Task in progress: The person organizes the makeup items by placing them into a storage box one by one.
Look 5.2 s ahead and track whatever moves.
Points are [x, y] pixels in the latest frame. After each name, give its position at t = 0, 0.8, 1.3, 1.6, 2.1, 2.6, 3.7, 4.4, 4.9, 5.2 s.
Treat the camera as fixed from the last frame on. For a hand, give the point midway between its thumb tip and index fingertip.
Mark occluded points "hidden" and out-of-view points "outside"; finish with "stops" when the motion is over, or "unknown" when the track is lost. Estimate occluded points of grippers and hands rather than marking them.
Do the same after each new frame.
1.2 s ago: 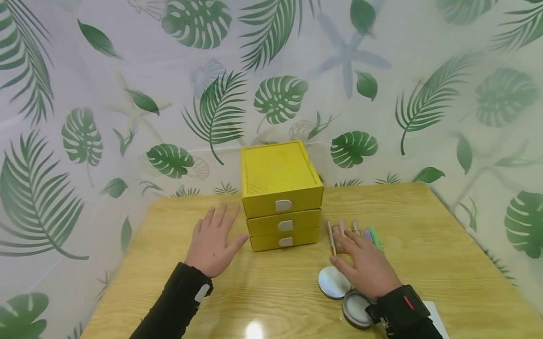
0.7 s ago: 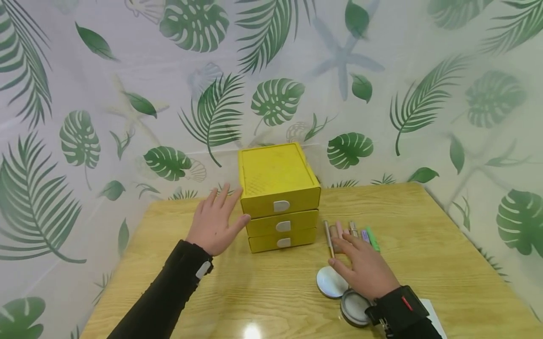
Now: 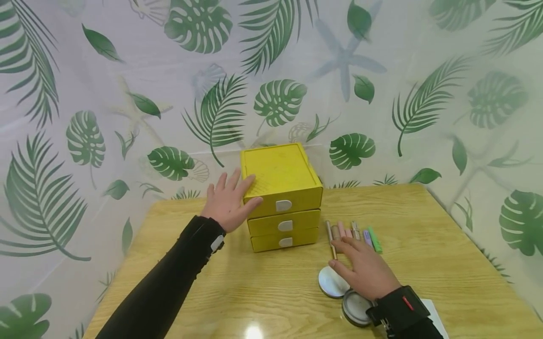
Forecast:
yellow drawer with white tab: [283, 203] [283, 203] [283, 203] [283, 203] [283, 203] [283, 203] [283, 206] [290, 214] [293, 221] [292, 219]
right hand: [334, 245] [333, 244] [332, 245] [329, 246] [313, 230] [287, 210] [289, 212] [291, 232] [294, 243] [293, 241]

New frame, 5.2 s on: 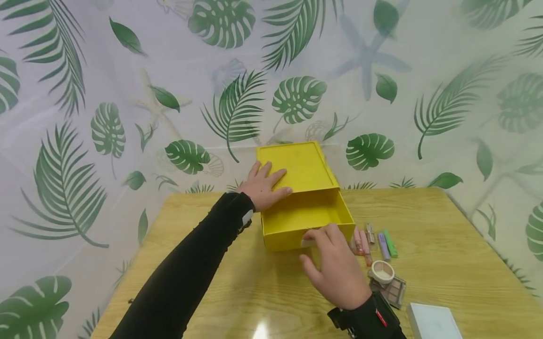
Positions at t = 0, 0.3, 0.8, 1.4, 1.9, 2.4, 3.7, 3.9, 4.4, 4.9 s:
round black powder jar with clear lid: [370, 313] [370, 313] [370, 313] [367, 306] [367, 306] [365, 307] [330, 251] [317, 239] [303, 223] [292, 217]
right hand: [309, 241] [324, 242] [345, 255] [352, 288] [354, 292] [352, 292] [328, 244] [317, 235] [302, 219] [290, 214]

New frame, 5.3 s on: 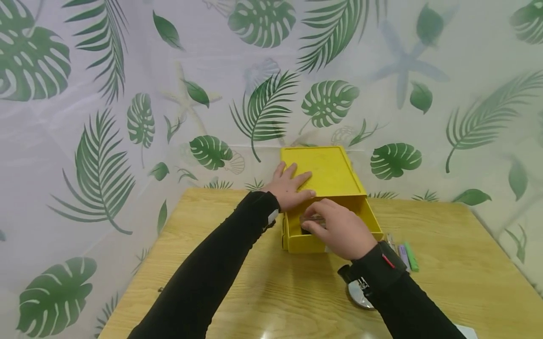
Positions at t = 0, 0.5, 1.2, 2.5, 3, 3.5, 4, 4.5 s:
round black powder jar with clear lid: [314, 224] [308, 225] [305, 218] stops
right hand: [310, 217] [304, 219] [303, 208] [304, 207] [353, 212] [380, 235] [366, 267] [357, 282]

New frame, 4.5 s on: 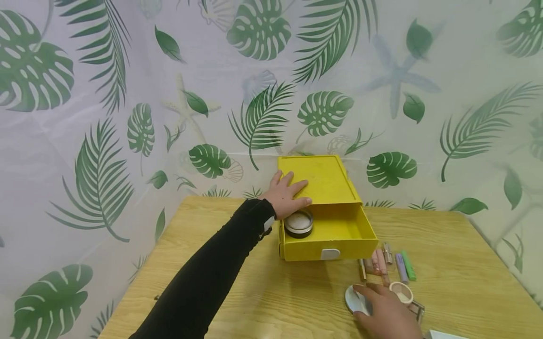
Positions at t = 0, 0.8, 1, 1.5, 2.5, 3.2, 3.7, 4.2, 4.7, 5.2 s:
round silver compact: [361, 300] [361, 299] [361, 299] [348, 313] [365, 275] [351, 248] [341, 237] [336, 234] [332, 230] [328, 226]
right hand: [354, 290] [352, 291] [352, 291] [339, 303] [353, 269] [343, 245] [337, 230] [334, 226] [329, 222] [324, 223]

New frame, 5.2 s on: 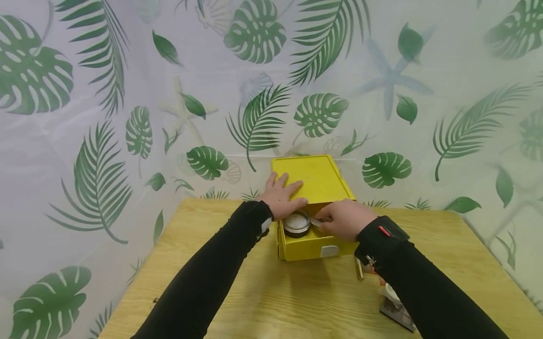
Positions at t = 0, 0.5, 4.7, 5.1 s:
white rectangular case: hidden hidden [431, 316] [419, 269]
right hand: [320, 222] [324, 216] [421, 305] [410, 263]

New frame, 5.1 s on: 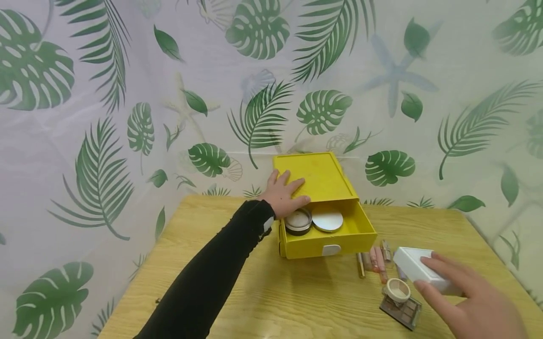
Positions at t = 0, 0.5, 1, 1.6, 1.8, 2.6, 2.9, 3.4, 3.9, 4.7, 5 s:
white rectangular case: [423, 269] [372, 231] [346, 224] [339, 226] [339, 225] [333, 218] stops
right hand: [413, 263] [368, 231] [343, 220] [332, 220] [332, 220] [324, 210] [325, 211] [326, 215] [330, 210] [328, 245] [322, 240]

